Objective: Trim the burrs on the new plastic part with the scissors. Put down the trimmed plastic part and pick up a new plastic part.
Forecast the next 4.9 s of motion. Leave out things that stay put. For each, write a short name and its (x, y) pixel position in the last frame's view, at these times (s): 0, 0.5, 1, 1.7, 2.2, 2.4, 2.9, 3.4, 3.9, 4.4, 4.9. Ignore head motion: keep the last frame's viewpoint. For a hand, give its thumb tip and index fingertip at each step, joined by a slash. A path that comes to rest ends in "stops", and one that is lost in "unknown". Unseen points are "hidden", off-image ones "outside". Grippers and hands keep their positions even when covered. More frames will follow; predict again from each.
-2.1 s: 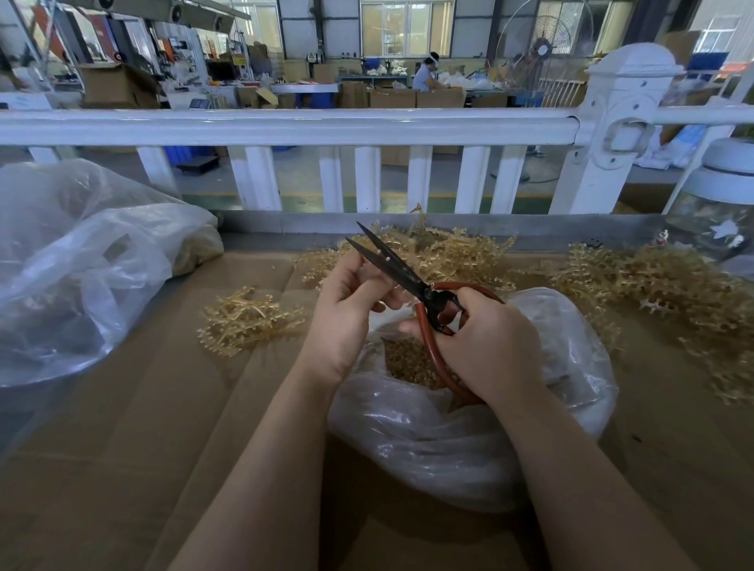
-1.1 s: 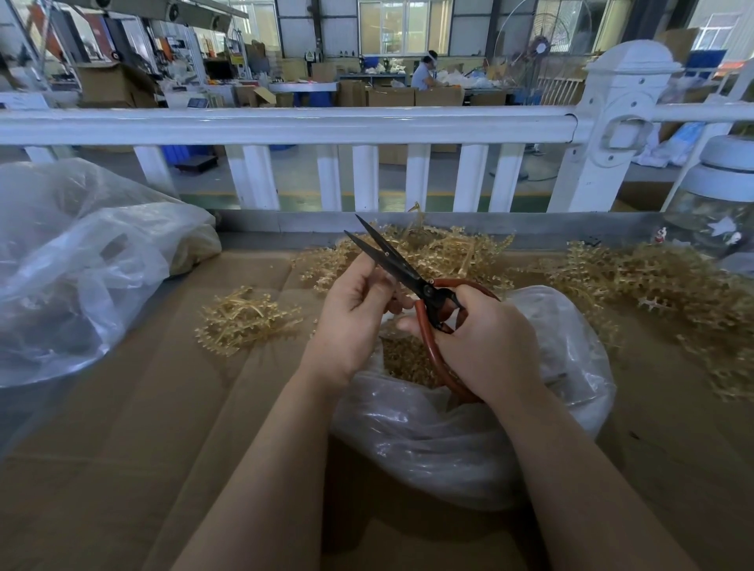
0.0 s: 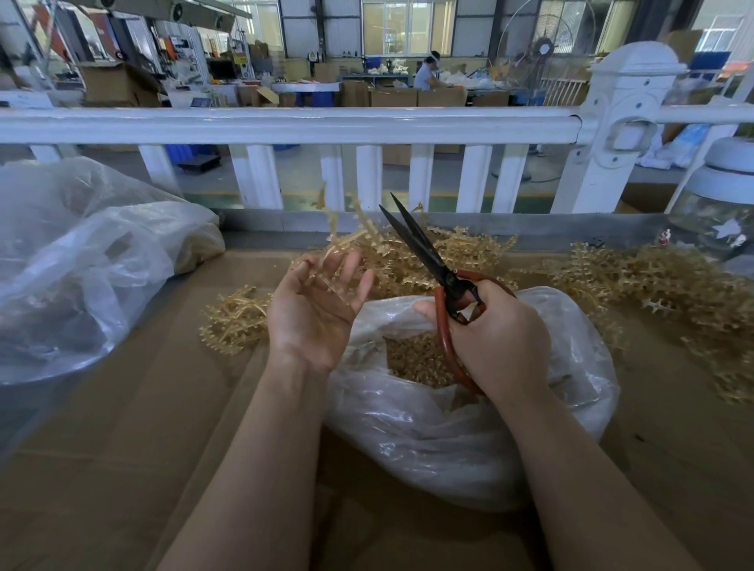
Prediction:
gold plastic sprig: (333, 245) (262, 242) (194, 267) (178, 289) (206, 323) stops
gold plastic sprig: hidden hidden hidden hidden hidden hidden hidden (376, 254) (368, 207) (328, 260) (321, 266)
left hand: (311, 264)/(324, 258) (265, 270)/(275, 252) (186, 288)/(204, 275) (210, 282)/(132, 311) (379, 309)/(390, 267) (385, 321)/(405, 282) (397, 291)/(397, 271) (395, 282)/(387, 273) (356, 226)/(344, 227) (348, 303)/(327, 291) (351, 295)/(317, 275)
right hand: (416, 302)/(453, 310) (417, 301)/(456, 308) (421, 304)/(459, 307) (424, 302)/(459, 307) (439, 294)/(466, 305) (440, 300)/(467, 308) (438, 300)/(465, 308) (437, 293)/(465, 307) (448, 287)/(471, 313) (449, 288)/(472, 299) (446, 288)/(470, 303)

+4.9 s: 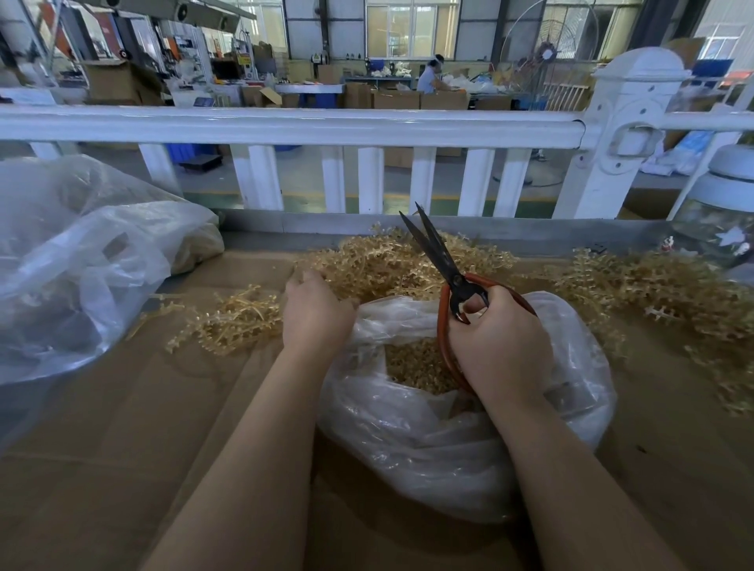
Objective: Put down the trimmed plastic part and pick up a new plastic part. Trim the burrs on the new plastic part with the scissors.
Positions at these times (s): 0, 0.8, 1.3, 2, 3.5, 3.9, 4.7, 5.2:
red-handled scissors: (458, 286) (459, 282) (468, 281) (467, 279) (437, 297) stops
gold plastic sprig: (320, 268) (329, 244) (394, 281) (406, 287) (356, 263) stops
left hand: (350, 298)/(316, 277) (343, 230)/(326, 241) (422, 295)/(422, 275) (417, 296)/(417, 283) (390, 274)/(380, 271) (393, 275)/(388, 268) (385, 278)/(380, 274) (387, 272)/(388, 277)
right hand: (446, 293)/(471, 308) (447, 286)/(465, 309) (448, 287)/(455, 315) (429, 291)/(436, 298) (409, 319)/(444, 315) (409, 318)/(452, 317) (409, 319)/(455, 333) (408, 318)/(453, 328)

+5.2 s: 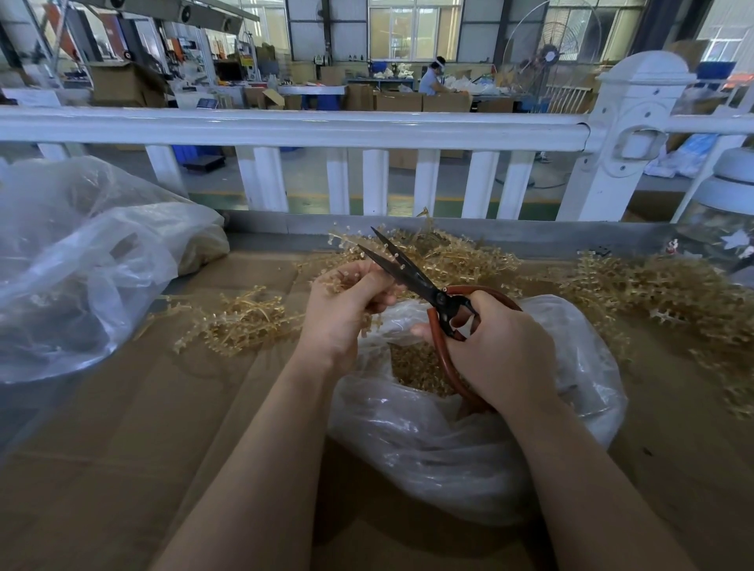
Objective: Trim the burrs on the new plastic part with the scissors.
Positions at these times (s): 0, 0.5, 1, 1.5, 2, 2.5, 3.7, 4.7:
gold plastic sprig: (368, 268) (368, 269) (370, 273) (367, 272) (371, 273) (373, 276) (381, 291) (385, 293)
left hand: (394, 274)/(395, 279) (391, 274)/(396, 275) (399, 286)/(401, 291) (384, 268)/(388, 271) (389, 277)/(395, 279) (389, 281)/(395, 280) (391, 283)/(398, 279) (400, 288)/(402, 292)
right hand: (415, 320)/(459, 330) (412, 322)/(459, 337) (412, 323)/(455, 329) (412, 327)/(455, 337) (414, 328)/(456, 332) (411, 330)/(457, 341) (414, 323)/(460, 314) (416, 320)/(466, 321)

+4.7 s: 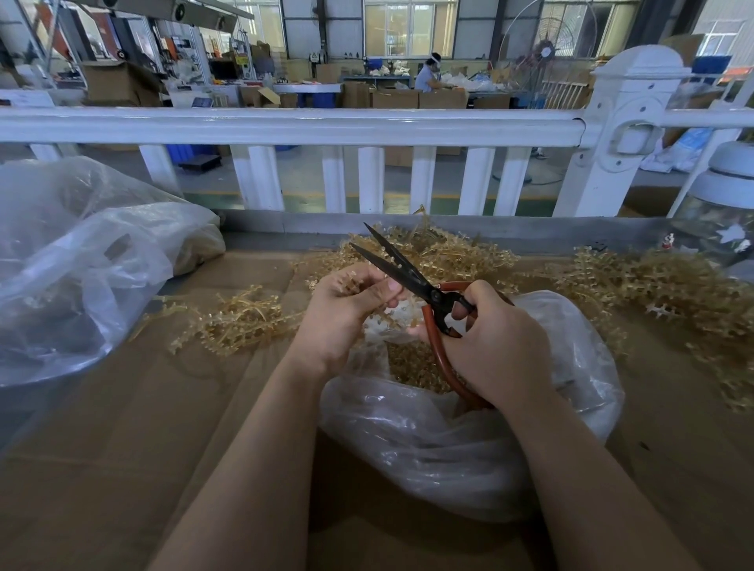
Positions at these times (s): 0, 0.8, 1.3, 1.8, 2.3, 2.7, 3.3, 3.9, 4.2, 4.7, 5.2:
red-handled scissors: (437, 299) (436, 299) (440, 297) (442, 296) (442, 296) (443, 295) (443, 294) (450, 291) (475, 279) (498, 269) (463, 282)
gold plastic sprig: (381, 291) (380, 285) (383, 288) (389, 289) (391, 289) (394, 289) (394, 289) (411, 297) (425, 297) (437, 298) (387, 254)
left hand: (396, 286)/(398, 290) (382, 274)/(391, 273) (394, 278)/(407, 275) (396, 277)/(410, 270) (396, 276)/(406, 276) (400, 284)/(408, 287) (401, 283)/(411, 286) (424, 295)/(429, 297) (421, 275)/(418, 282) (439, 319)/(441, 312) (393, 274)/(393, 278)
right hand: (412, 317)/(462, 319) (412, 326)/(460, 324) (428, 317)/(458, 315) (428, 313)/(460, 316) (429, 313)/(460, 324) (430, 311)/(458, 319) (434, 311)/(464, 322) (425, 300)/(431, 322) (439, 294)/(447, 311) (457, 280)/(464, 306) (425, 288)/(446, 310)

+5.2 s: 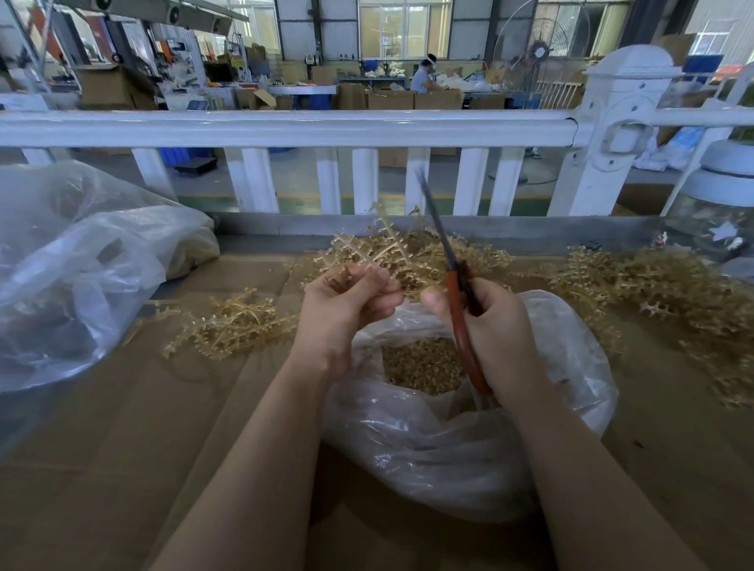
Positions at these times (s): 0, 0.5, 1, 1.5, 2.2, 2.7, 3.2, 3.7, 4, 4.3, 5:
red-handled scissors: (456, 283) (428, 301) stops
gold plastic sprig: (379, 255) (356, 254) stops
left hand: (386, 276)/(385, 279) (379, 272)/(377, 273) (375, 275)/(376, 274) (373, 274)/(371, 271) (382, 283)/(381, 276) (380, 278)/(378, 275) (380, 281)/(379, 276) (378, 280)/(374, 284) (377, 278)/(377, 281) (377, 275)/(379, 276) (370, 276)/(370, 275)
right hand: (418, 290)/(440, 311) (395, 326)/(432, 315) (397, 325)/(435, 314) (396, 327)/(441, 330) (400, 318)/(448, 326) (403, 318)/(454, 333) (401, 318)/(451, 325) (404, 316)/(448, 332) stops

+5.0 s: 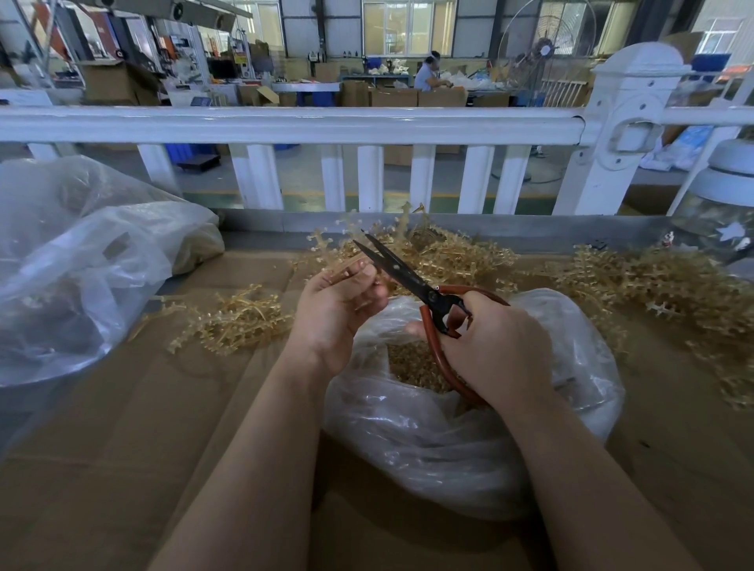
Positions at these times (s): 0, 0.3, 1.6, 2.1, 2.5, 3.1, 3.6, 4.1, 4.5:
gold plastic sprig: (362, 250) (353, 257) (377, 278) (382, 288) stops
left hand: (377, 272)/(378, 271) (373, 271)/(377, 271) (388, 278)/(388, 275) (393, 288)/(398, 281) (396, 288)/(395, 283) (384, 278)/(390, 276) (384, 279)/(391, 273) (397, 284)/(407, 278) (387, 272)/(405, 275)
right hand: (410, 316)/(456, 329) (412, 313)/(452, 330) (409, 316)/(454, 316) (406, 320)/(455, 318) (407, 318)/(456, 320) (408, 319)/(458, 325) (409, 320)/(452, 327) (408, 322)/(445, 314) (409, 320)/(448, 317)

